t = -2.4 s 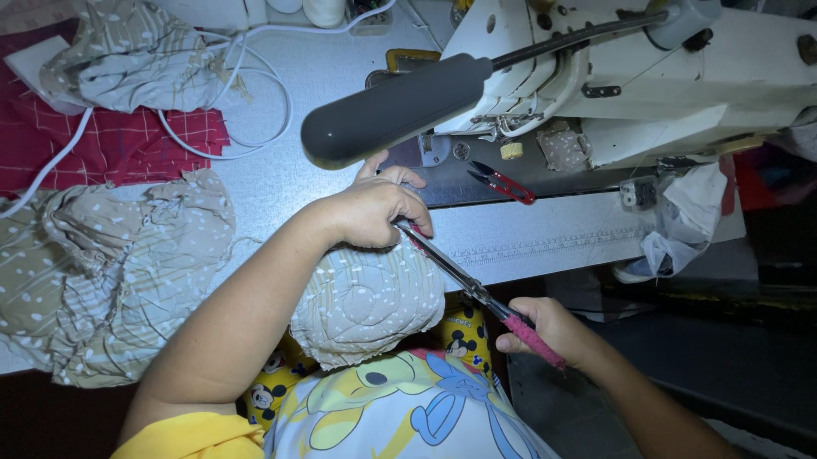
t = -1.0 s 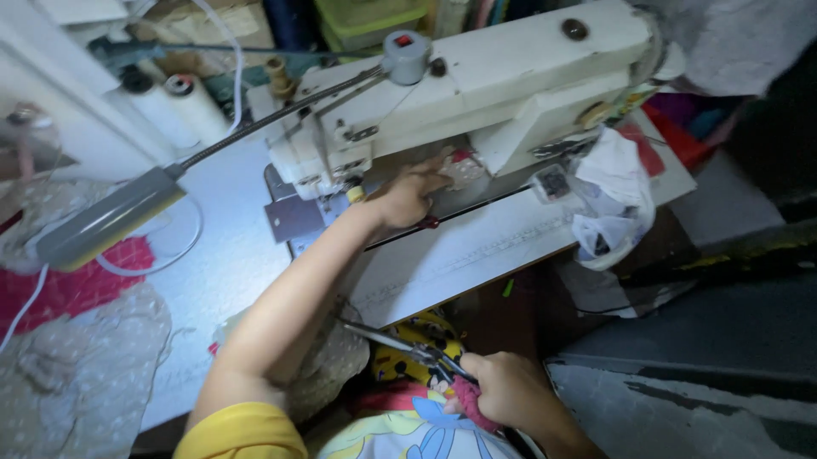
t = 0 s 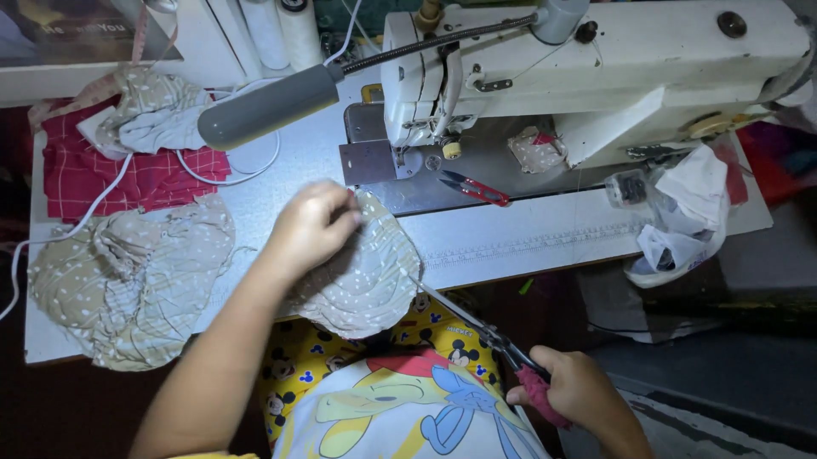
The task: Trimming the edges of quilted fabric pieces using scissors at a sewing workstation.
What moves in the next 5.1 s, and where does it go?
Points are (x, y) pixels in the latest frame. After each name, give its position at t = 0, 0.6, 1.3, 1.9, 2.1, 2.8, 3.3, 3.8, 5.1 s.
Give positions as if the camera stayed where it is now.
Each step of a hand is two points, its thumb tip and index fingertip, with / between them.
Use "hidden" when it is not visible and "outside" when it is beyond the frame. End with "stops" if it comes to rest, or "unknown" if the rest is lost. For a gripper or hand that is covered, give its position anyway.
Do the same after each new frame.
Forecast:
large scissors with pink-wrapped handle: (493, 338) (480, 339) (475, 336) (472, 314) (480, 310) (447, 306) (442, 307) (441, 303) (443, 286)
left hand: (357, 216)/(350, 216) (387, 235)/(379, 210) (382, 247)/(388, 226) (385, 209)/(389, 216) (387, 190)/(386, 198) (385, 184)/(382, 192) (387, 186)/(385, 193) (387, 188)/(388, 194) (391, 192)/(394, 199)
right hand: (505, 396)/(548, 384) (490, 394)/(533, 379) (488, 392)/(528, 379) (477, 368)/(521, 356) (481, 369)/(495, 359) (445, 364)/(455, 350) (440, 367)/(461, 358) (440, 360)/(464, 360) (450, 346)/(469, 338)

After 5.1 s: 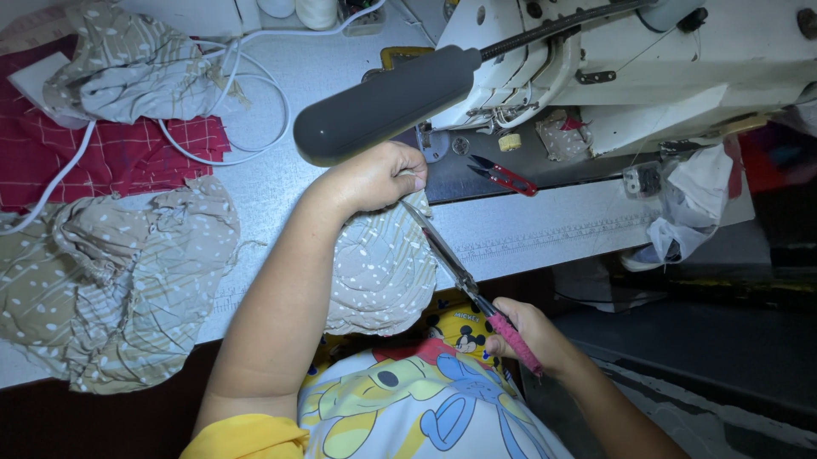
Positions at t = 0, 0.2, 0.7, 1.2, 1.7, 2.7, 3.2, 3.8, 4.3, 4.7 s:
large scissors with pink-wrapped handle: (467, 283) (467, 282) (478, 296) (488, 298) (480, 290) (481, 288) (476, 277) (476, 297) (473, 274) (471, 267)
round quilted beige dotted fabric piece: (379, 266) (379, 267) (384, 283) (380, 294) (380, 293) (376, 286) stops
left hand: (419, 182)/(421, 190) (420, 182)/(421, 190) (434, 209)/(433, 212) (447, 232)/(457, 212) (447, 228)/(451, 209) (401, 210)/(418, 188) (412, 192)/(420, 172) (411, 185)/(417, 171) (414, 189)/(419, 171) (418, 188)/(418, 177)
right hand: (481, 349)/(493, 335) (479, 343)/(499, 336) (490, 354)/(511, 350) (517, 356)/(527, 346) (498, 350)/(518, 342) (507, 342)/(525, 331) (505, 333)/(520, 318) (510, 353)/(514, 344) (501, 329)/(509, 321) (501, 315)/(520, 307)

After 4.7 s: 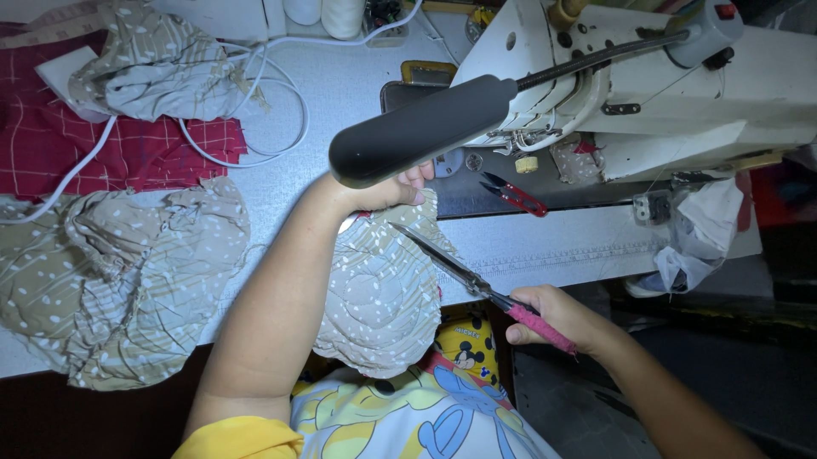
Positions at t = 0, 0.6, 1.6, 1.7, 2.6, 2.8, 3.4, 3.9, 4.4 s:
large scissors with pink-wrapped handle: (476, 283) (464, 265) (462, 258) (468, 257) (532, 337) (538, 335) (514, 319) (514, 333) (517, 344)
round quilted beige dotted fabric piece: (378, 293) (376, 293) (376, 292) (377, 293) (333, 275) (333, 275) (348, 280) (351, 288) (354, 291)
beige striped fabric scrap: hidden (423, 214) (425, 201) (429, 197) (579, 151) (600, 155) stops
left hand: (429, 201)/(430, 190) (425, 203)/(429, 188) (426, 192)/(433, 172) (426, 188)/(431, 164) (583, 140)/(597, 138) (610, 138)/(605, 156) (413, 322)/(409, 260) (415, 219)/(412, 174) (439, 191)/(449, 182)
right hand: (503, 333)/(523, 327) (497, 318)/(508, 301) (481, 311)/(513, 291) (484, 315)/(516, 293) (529, 388)/(566, 389) (534, 390)/(562, 390) (517, 380)/(558, 370) (516, 393)/(550, 389) (513, 405)/(554, 396)

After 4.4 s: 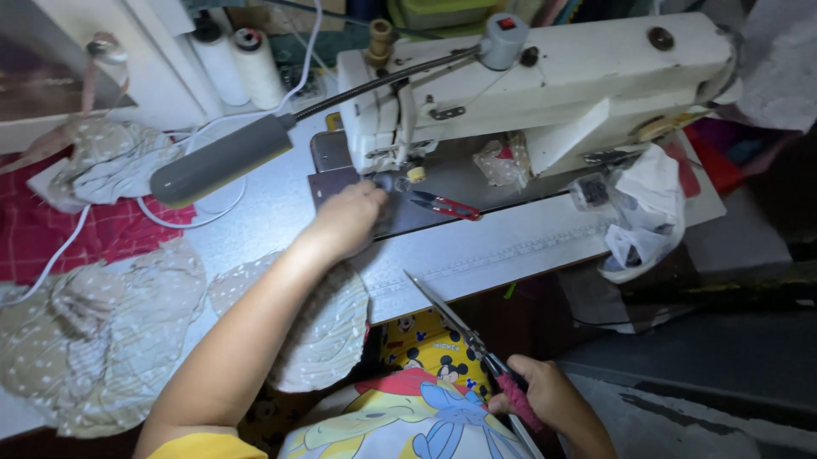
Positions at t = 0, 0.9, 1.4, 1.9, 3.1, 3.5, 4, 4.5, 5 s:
large scissors with pink-wrapped handle: (477, 346) (476, 347) (463, 332) (460, 328) (465, 323) (453, 310) (446, 300) (449, 317) (457, 326)
round quilted beige dotted fabric piece: (310, 319) (303, 320) (316, 328) (331, 338) (343, 329) (344, 327) (346, 323) (335, 312) (319, 303)
left hand: (373, 217)/(383, 208) (320, 260)/(311, 242) (334, 267)/(354, 268) (360, 286)/(376, 255) (372, 244)/(402, 240) (379, 251)/(401, 229) (379, 237)/(400, 221) (395, 330)/(369, 267) (364, 338)/(372, 284)
right hand: (483, 406)/(520, 391) (492, 405)/(520, 392) (476, 396)/(489, 382) (485, 379)/(496, 367) (502, 335)/(499, 350) (471, 372)/(494, 349) (460, 362)/(482, 343) (465, 373)/(486, 366) (481, 381)/(502, 370)

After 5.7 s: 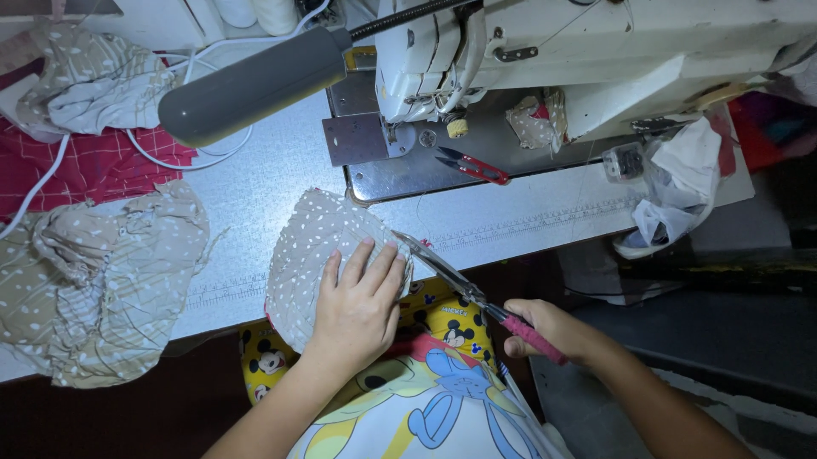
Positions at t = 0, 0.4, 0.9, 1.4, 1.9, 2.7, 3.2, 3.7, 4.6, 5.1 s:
large scissors with pink-wrapped handle: (472, 293) (465, 290) (468, 293) (474, 297) (473, 289) (454, 271) (453, 278) (455, 285) (440, 277) (449, 280)
round quilted beige dotted fabric piece: (334, 265) (335, 267) (330, 268) (343, 291) (339, 282) (352, 279) (343, 273) (333, 272) (340, 279) (334, 282)
left hand: (393, 298)/(404, 259) (395, 297)/(404, 258) (384, 271)/(385, 247) (375, 251)/(374, 236) (366, 218)/(392, 216) (393, 210)/(413, 208) (379, 241)/(365, 237) (367, 322)/(381, 261) (379, 337)/(389, 272) (366, 342)/(387, 281)
right hand: (492, 348)/(521, 340) (475, 346)/(508, 336) (476, 347)/(512, 340) (488, 359)/(507, 346) (497, 349)/(509, 331) (468, 331)/(494, 317) (467, 327)/(496, 324) (471, 342)/(504, 331) (460, 338)/(476, 322) (469, 334)/(485, 324)

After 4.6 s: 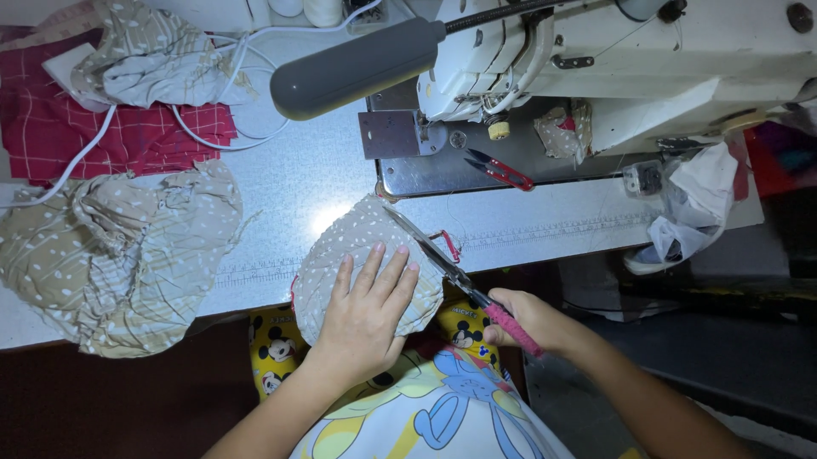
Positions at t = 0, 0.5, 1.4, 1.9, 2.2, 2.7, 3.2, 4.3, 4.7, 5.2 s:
large scissors with pink-wrapped handle: (460, 278) (468, 281) (466, 275) (461, 272) (464, 272) (465, 270) (461, 269) (456, 271) (447, 267) (446, 269)
round quilted beige dotted fabric piece: (365, 272) (359, 274) (340, 282) (338, 285) (339, 286) (329, 284) (327, 285) (320, 286) stops
left hand: (398, 332)/(415, 269) (385, 336)/(413, 277) (360, 345)/(403, 299) (358, 343)/(401, 305) (353, 340)/(393, 311) (336, 319)/(379, 310) (335, 327)/(372, 312) (335, 318)/(355, 309) (328, 321)/(352, 314) (336, 325)/(335, 289)
right hand: (477, 339)/(491, 325) (485, 335)/(501, 327) (496, 332)/(512, 317) (488, 329)/(511, 314) (490, 326)/(519, 314) (498, 325)/(515, 308) (489, 328)/(501, 302) (490, 318)/(511, 306) (484, 319)/(490, 298) (476, 325)/(486, 304)

